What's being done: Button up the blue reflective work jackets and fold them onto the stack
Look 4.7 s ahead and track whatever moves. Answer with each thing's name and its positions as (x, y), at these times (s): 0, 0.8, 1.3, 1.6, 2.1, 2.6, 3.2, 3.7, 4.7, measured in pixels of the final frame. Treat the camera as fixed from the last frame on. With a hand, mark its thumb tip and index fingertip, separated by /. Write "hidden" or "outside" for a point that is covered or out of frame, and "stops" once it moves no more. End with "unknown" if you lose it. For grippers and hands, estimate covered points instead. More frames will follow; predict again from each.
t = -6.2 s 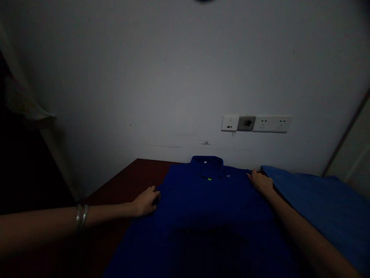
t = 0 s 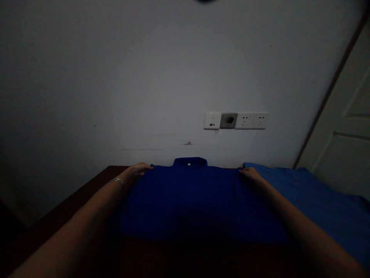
dark blue reflective work jacket: (194, 199) (195, 198) (196, 198) (195, 200) (193, 198) (189, 198) (188, 199) (194, 191) outside
left hand: (154, 169)/(153, 170) (152, 168)/(151, 167) (135, 189)/(132, 189) (129, 203)/(128, 201) (143, 181)/(140, 173) (165, 175)/(164, 169) (161, 171)/(162, 170) (160, 155)/(159, 155) (244, 109)/(240, 109)

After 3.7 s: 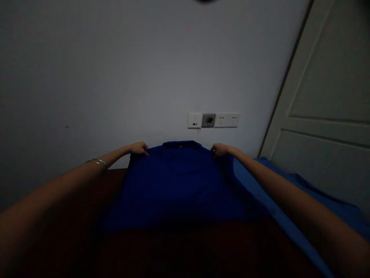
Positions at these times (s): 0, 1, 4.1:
dark blue reflective work jacket: (182, 185) (325, 193) (295, 195)
left hand: (148, 155)/(147, 156) (220, 112)/(217, 111) (209, 158)/(207, 155)
right hand: (215, 158)/(211, 155) outside/(339, 133) (294, 255)/(293, 260)

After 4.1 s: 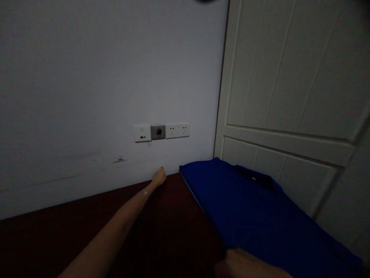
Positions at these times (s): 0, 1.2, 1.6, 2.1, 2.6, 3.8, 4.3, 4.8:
left hand: (164, 174)/(163, 170) (81, 218)/(82, 211) (80, 216)/(82, 211) (80, 217)/(82, 210) (80, 217)/(82, 210) (81, 217)/(83, 210) (82, 217)/(87, 212) (123, 216)/(121, 210)
right hand: outside (138, 204)/(140, 197) (174, 188)/(174, 181) (190, 188)/(187, 181) (186, 184)/(186, 177) (143, 203)/(148, 195) (143, 206)/(146, 200) (142, 215)/(146, 206)

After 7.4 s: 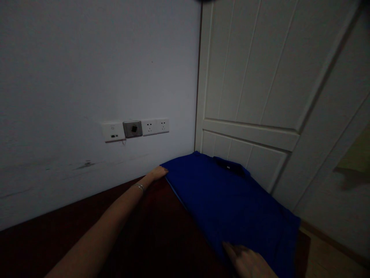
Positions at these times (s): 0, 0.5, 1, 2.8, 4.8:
dark blue reflective work jacket: (231, 208) (228, 205) (224, 197) (119, 114) (66, 274)
light blue reflective work jacket: (178, 197) (178, 197) (196, 211) (50, 232) outside
right hand: (245, 268)/(223, 248) (247, 272)/(224, 247) (249, 246)/(232, 235) (97, 147)/(118, 146) (126, 264)/(131, 246)

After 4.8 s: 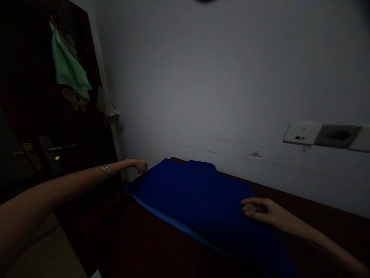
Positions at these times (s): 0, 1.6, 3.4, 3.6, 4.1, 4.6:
dark blue reflective work jacket: (197, 202) (220, 207) (204, 241) (204, 236) (208, 234) (212, 240)
right hand: (250, 214)/(241, 207) (271, 193)/(267, 189) (190, 215)/(188, 201) (179, 221)/(176, 208) (332, 204)/(321, 199) unknown

